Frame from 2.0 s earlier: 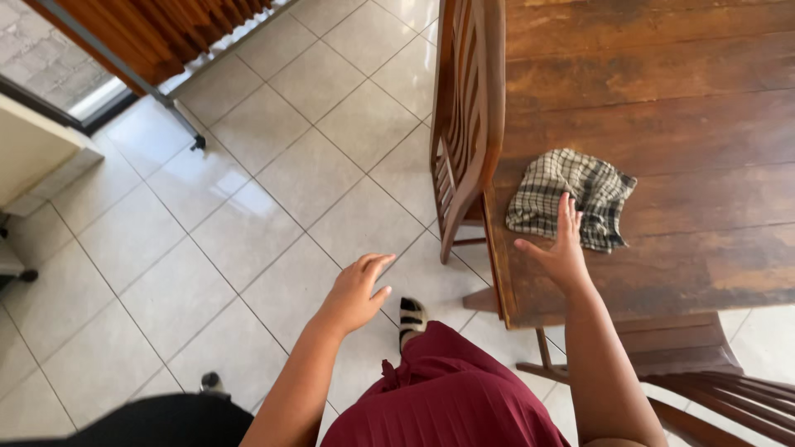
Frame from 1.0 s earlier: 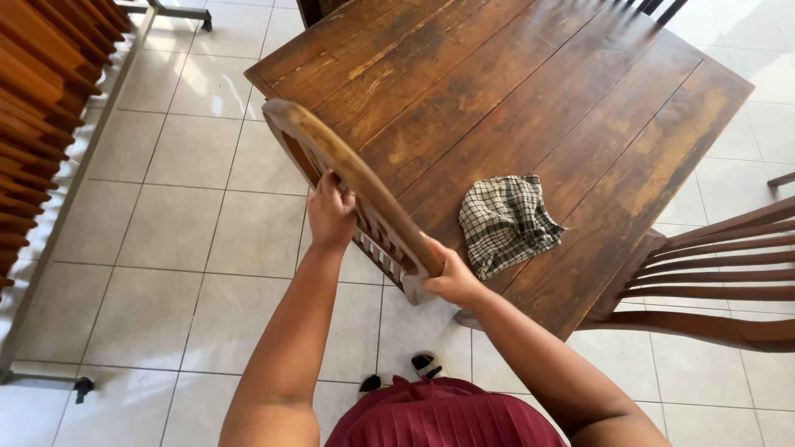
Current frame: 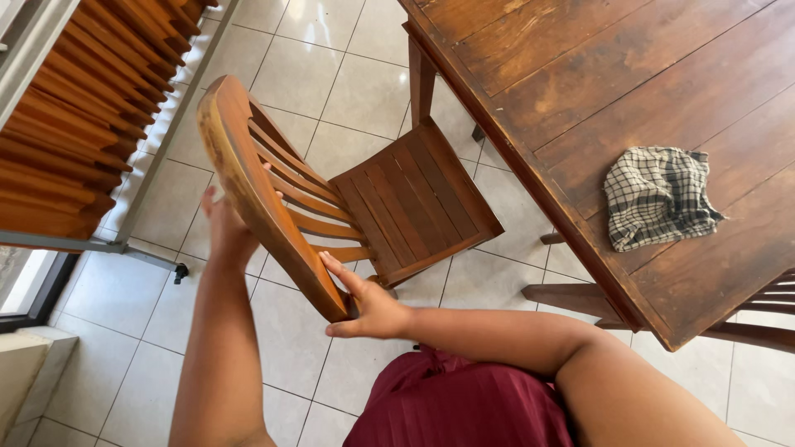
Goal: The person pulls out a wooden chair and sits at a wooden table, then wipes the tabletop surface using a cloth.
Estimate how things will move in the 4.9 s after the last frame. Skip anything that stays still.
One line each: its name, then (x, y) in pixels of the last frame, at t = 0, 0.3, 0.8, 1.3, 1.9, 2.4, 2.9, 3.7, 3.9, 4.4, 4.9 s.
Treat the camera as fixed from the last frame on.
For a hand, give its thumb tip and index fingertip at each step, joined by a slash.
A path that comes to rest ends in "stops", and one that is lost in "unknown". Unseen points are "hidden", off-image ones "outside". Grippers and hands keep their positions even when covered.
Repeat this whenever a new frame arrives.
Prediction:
wooden slat-back chair: (342, 211) (357, 219) (357, 219) (357, 219) hidden hidden hidden hidden hidden hidden hidden
checkered cloth: (660, 196) (660, 196) (702, 172) (773, 144) (786, 157) (756, 193) (775, 203) (749, 202) (708, 199) (586, 173) (542, 133)
left hand: (275, 202)/(267, 174) (138, 111)/(105, 58) (507, 66)/(516, 37) (568, 153)/(588, 128) (570, 151)/(588, 128) (576, 146)/(592, 125) (574, 153)/(591, 132) (550, 163)/(563, 150) (566, 163)/(584, 158) (543, 149)/(571, 137) (531, 134)/(554, 124)
right hand: (329, 333)/(322, 254) (441, 250)/(440, 219) (567, 208)/(583, 184) (600, 216)/(633, 197) (639, 211)/(655, 194) (626, 237)/(644, 218) (637, 239)/(657, 223) (639, 243)/(662, 226) (643, 242)/(658, 221) (562, 212)/(573, 202) (529, 159)/(550, 157)

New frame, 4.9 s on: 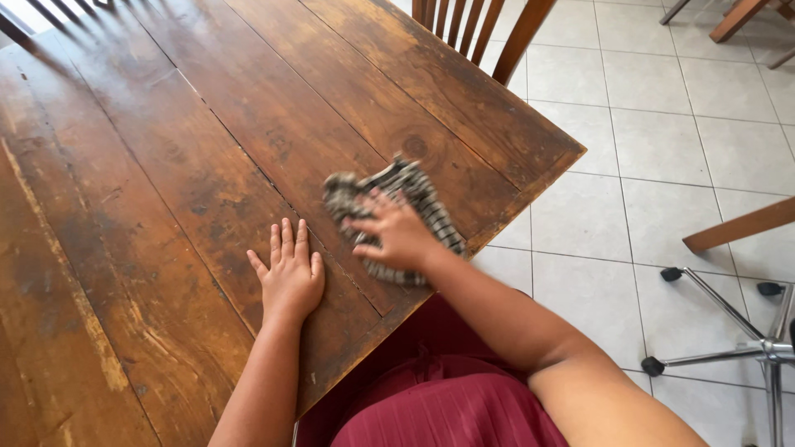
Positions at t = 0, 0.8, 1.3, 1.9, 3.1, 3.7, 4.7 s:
checkered cloth: (391, 221) (377, 259) (549, 155) (518, 174) (472, 170) (456, 211) (489, 144)
right hand: (357, 252)/(350, 223) (351, 281)/(334, 258) (509, 145)/(525, 124) (506, 179)/(480, 150) (430, 173)/(435, 147) (417, 208)/(420, 188) (464, 145)/(478, 111)

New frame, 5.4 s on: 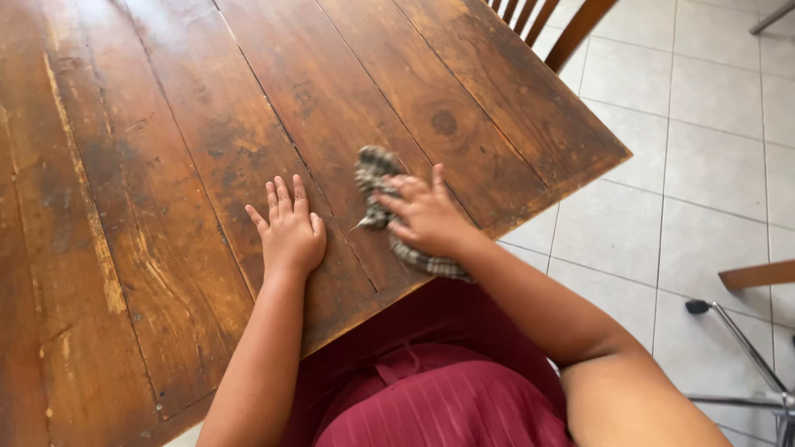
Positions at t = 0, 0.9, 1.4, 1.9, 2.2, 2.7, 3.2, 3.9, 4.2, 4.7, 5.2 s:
checkered cloth: (400, 214) (503, 177) (370, 228) (538, 130) (365, 209) (527, 113) (364, 182) (374, 210) (463, 181) (396, 200) (542, 143)
left hand: (313, 217)/(293, 177) (316, 213)/(303, 183) (314, 214)/(295, 182) (327, 214)/(305, 185) (325, 213)/(301, 183) (324, 211)/(303, 180) (320, 213)/(292, 185) (317, 209)/(298, 181) (312, 211)/(295, 183) (314, 208)/(304, 183) (315, 212)/(308, 187)
right hand: (392, 227)/(378, 194) (488, 172)/(490, 158) (351, 242)/(347, 210) (514, 117)/(531, 97) (354, 214)/(344, 186) (512, 102)/(529, 83) (350, 194)/(343, 167) (354, 221)/(352, 192) (455, 189)/(451, 169) (372, 209)/(376, 179) (515, 138)/(524, 116)

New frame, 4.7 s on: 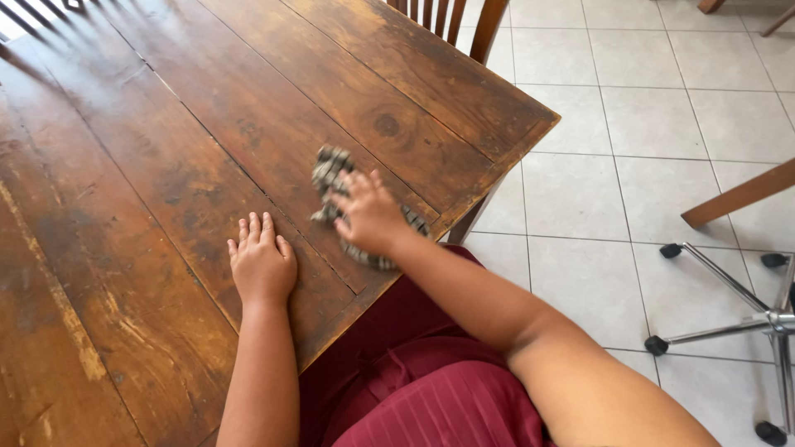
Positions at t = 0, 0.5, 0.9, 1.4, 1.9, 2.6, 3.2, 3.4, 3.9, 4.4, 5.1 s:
checkered cloth: (356, 209) (480, 123) (325, 224) (462, 108) (334, 196) (291, 163) (435, 88) (336, 115) (397, 148) (388, 196) (476, 155)
left hand: (277, 235)/(262, 213) (279, 238)/(267, 216) (283, 237)/(255, 215) (285, 235)/(258, 209) (284, 233)/(253, 209) (288, 232)/(252, 208) (285, 233)/(249, 211) (288, 233)/(252, 211) (289, 247)/(257, 225) (301, 273)/(276, 246) (307, 266)/(285, 237)
right hand: (335, 222)/(332, 193) (453, 125)/(457, 103) (314, 239)/(304, 209) (444, 104)/(455, 78) (332, 211)/(308, 192) (280, 179)/(265, 157) (419, 88)/(419, 67) (322, 122)/(317, 103) (388, 157)/(378, 139) (370, 204)/(366, 176) (453, 156)/(457, 130)

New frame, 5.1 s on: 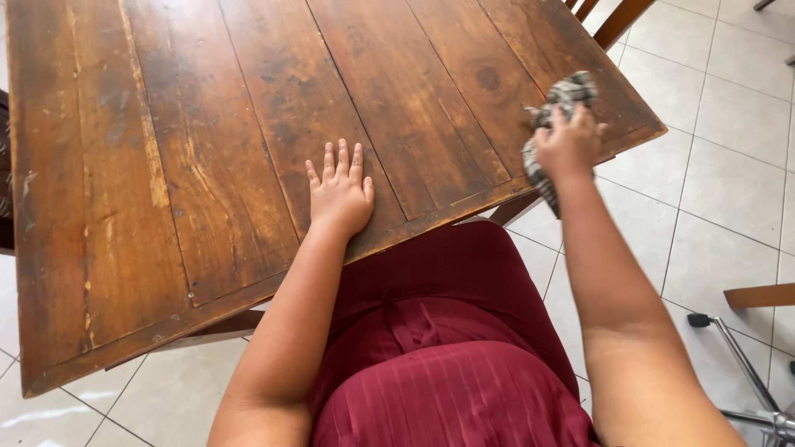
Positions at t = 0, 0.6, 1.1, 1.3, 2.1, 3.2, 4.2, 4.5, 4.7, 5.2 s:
checkered cloth: (558, 137) (590, 115) (430, 120) (434, 132) (408, 109) (454, 69) (503, 69) (401, 99) (478, 77) (405, 94)
left hand: (369, 177)/(357, 144) (378, 139)/(366, 106) (377, 135)/(364, 106) (375, 136)/(363, 108) (389, 139)/(361, 104) stops
right hand: (536, 129)/(549, 107) (574, 107)/(590, 84) (409, 127)/(409, 96) (419, 144)/(410, 114) (398, 114)/(380, 88) (443, 64)/(445, 45) (481, 67)/(493, 29) (374, 109)/(373, 69) (449, 71)/(459, 42) (380, 102)/(367, 69)

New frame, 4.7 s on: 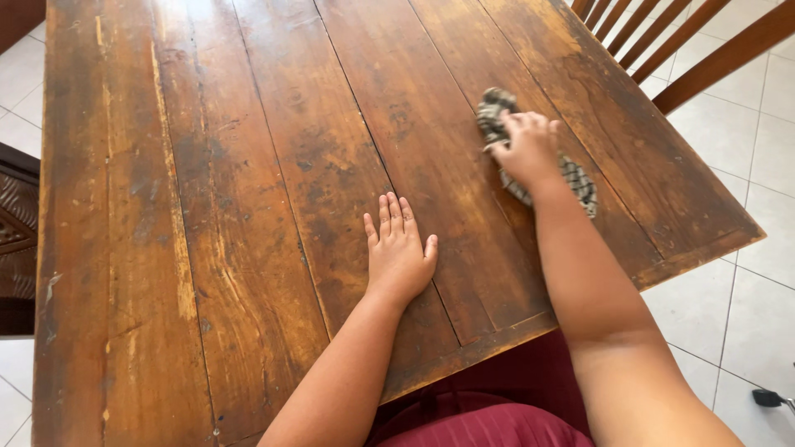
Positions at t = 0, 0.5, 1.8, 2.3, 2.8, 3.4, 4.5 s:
checkered cloth: (528, 153) (447, 182) (564, 143) (504, 155) (472, 193) (648, 180) (523, 212)
right hand: (494, 146)/(507, 114) (418, 190)/(405, 156) (532, 128)/(538, 93) (470, 152)/(462, 118) (428, 203)/(420, 167) (606, 155)/(626, 125) (472, 214)/(470, 174)

